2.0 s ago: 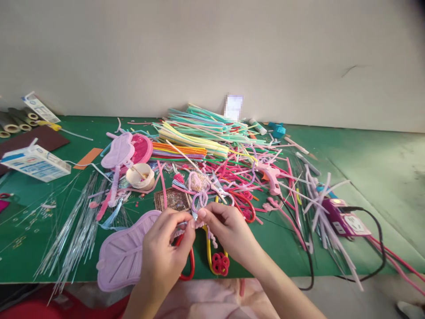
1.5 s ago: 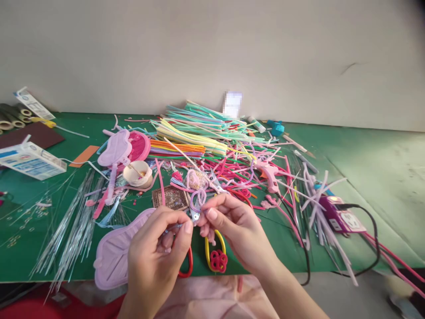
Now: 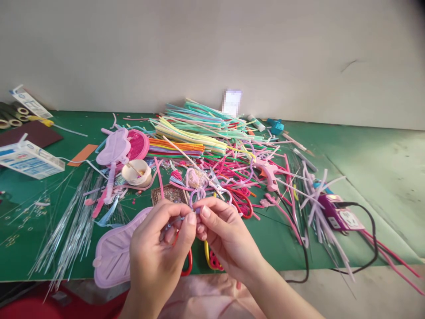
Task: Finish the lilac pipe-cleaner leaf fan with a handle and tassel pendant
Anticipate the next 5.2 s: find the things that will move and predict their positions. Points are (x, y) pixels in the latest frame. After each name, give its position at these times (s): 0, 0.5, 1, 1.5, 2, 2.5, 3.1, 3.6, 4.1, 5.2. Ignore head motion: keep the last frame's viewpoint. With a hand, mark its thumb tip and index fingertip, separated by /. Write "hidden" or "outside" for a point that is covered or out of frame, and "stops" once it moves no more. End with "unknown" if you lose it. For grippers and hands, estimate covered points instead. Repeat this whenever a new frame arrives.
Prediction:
lilac pipe-cleaner leaf fan: (120, 250) (117, 251) (117, 250) (116, 249) (115, 250) (116, 249) (116, 249) (105, 256) (98, 255) (130, 257)
white paper cup with a stick in it: (136, 174) (136, 174) (136, 174) (136, 174) (136, 174) (136, 174) (136, 174) (136, 174) (136, 174) (152, 173)
left hand: (189, 213)/(191, 223) (188, 216)/(191, 224) (189, 221)/(192, 225) (189, 221)/(193, 224) (189, 222)/(194, 225) (189, 223)/(195, 228) (185, 222)/(191, 224) (163, 223)/(166, 236) (164, 218)/(167, 230) (156, 186)/(131, 151)
right hand: (201, 209)/(195, 208) (200, 215)/(196, 211) (204, 215)/(199, 215) (202, 214)/(199, 213) (199, 215)/(197, 215) (199, 216)/(195, 218) (199, 221)/(192, 215) (181, 202)/(180, 204) (162, 222)/(153, 219) (201, 192)/(203, 204)

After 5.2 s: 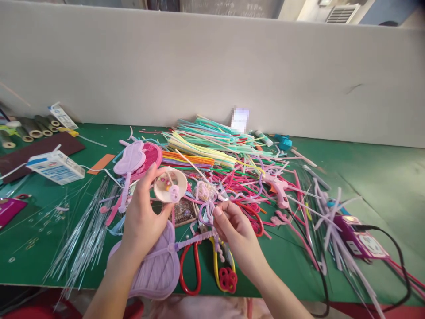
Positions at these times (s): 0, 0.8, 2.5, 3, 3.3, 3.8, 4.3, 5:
white paper cup with a stick in it: (169, 185) (198, 209) (207, 204) (210, 206) (210, 207) (209, 214) (212, 213) (213, 208)
left hand: (170, 197)/(155, 164) (190, 219)/(203, 184) (223, 221)/(197, 212) (224, 219)/(208, 203) (220, 222)/(210, 207) (213, 222)/(207, 211) (213, 222)/(213, 215) (217, 222)/(222, 208)
right hand: (215, 206)/(216, 218) (216, 218)/(201, 200) (231, 209)/(213, 193) (226, 217)/(210, 203) (230, 224)/(209, 208) (224, 244)/(215, 235) unknown

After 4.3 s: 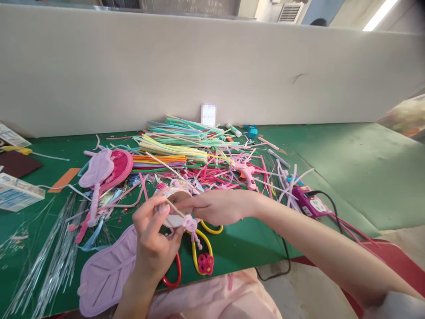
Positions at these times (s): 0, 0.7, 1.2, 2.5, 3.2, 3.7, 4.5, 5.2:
lilac pipe-cleaner leaf fan: (112, 273) (112, 273) (112, 273) (112, 273) (126, 261) (132, 257) (133, 251) (133, 249)
white paper cup with a stick in it: (177, 208) (177, 204) (180, 209) (126, 192) stops
pale blue tassel with cord loop: hidden hidden hidden (220, 251) (208, 245) (221, 219) (220, 230) (223, 228)
left hand: (181, 216)/(164, 209) (184, 215)/(174, 201) (189, 215)/(182, 200) (134, 204)/(99, 188) (189, 223)/(192, 219) (201, 222)/(199, 221) (220, 226)/(214, 233) (212, 224)/(210, 234)

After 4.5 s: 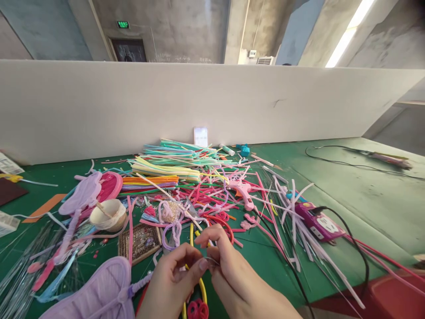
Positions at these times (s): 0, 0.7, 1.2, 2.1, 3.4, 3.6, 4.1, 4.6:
left hand: (210, 255)/(205, 265) (199, 252)/(200, 267) (191, 250)/(192, 244) (196, 253)/(191, 247) (194, 259)/(194, 264) (184, 248)/(184, 242) (186, 254)/(182, 243) (189, 262)/(182, 253)
right hand: (213, 268)/(197, 247) (204, 260)/(198, 263) (206, 250)/(204, 254) (207, 241)/(205, 253) (201, 256)/(200, 262) (200, 251)/(200, 259) (206, 249)/(203, 260) (198, 257)/(195, 265)

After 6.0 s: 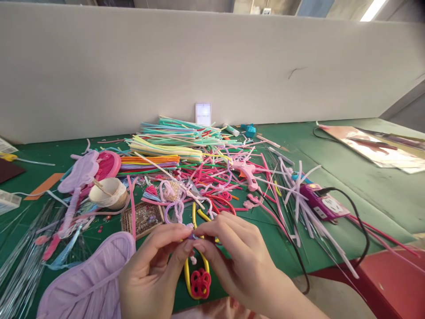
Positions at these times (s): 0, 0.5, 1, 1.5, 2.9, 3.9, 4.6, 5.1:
lilac pipe-cleaner leaf fan: (92, 280) (91, 279) (90, 280) (87, 284) (88, 289) (63, 288) stops
pale blue tassel with cord loop: hidden (206, 244) (201, 249) (191, 259) (223, 235) hidden hidden hidden
left hand: (192, 239)/(186, 235) (183, 238)/(181, 228) (190, 247)/(194, 246) (194, 252)/(187, 253) (182, 235)/(188, 227) (159, 232)/(164, 223) (162, 232)/(167, 225) (187, 233)/(186, 232)
right hand: (199, 244)/(194, 243) (202, 244)/(194, 236) (198, 248)/(194, 250) (199, 252)/(189, 249) (206, 231)/(200, 231) (195, 222)/(191, 227) (192, 220)/(188, 223) (190, 225)/(187, 231)

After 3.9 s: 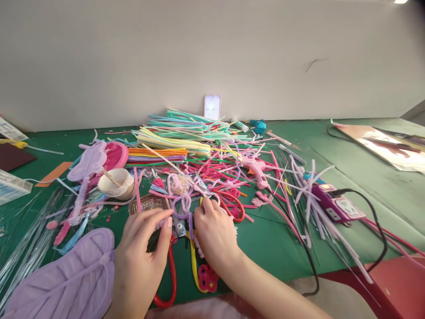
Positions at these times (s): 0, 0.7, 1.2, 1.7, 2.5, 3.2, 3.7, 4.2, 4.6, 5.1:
pale blue tassel with cord loop: hidden hidden hidden (246, 221) (232, 221) (245, 236) (242, 238) (249, 233) (248, 232) hidden
left hand: (168, 224)/(173, 216) (171, 224)/(176, 217) (197, 226)/(196, 226) (204, 225)/(210, 228) (211, 225)/(216, 233) (211, 223)/(210, 232) (210, 223)/(215, 234) (211, 230)/(217, 237) (210, 229)/(215, 231) (212, 230)/(214, 231)
right hand: (202, 216)/(197, 221) (199, 214)/(195, 217) (202, 219)/(198, 225) (242, 222)/(237, 213) (226, 227)/(220, 220) (220, 229)/(218, 231) (212, 235)/(217, 238) (225, 225)/(222, 233) (228, 227)/(225, 234) (229, 231)/(226, 230)

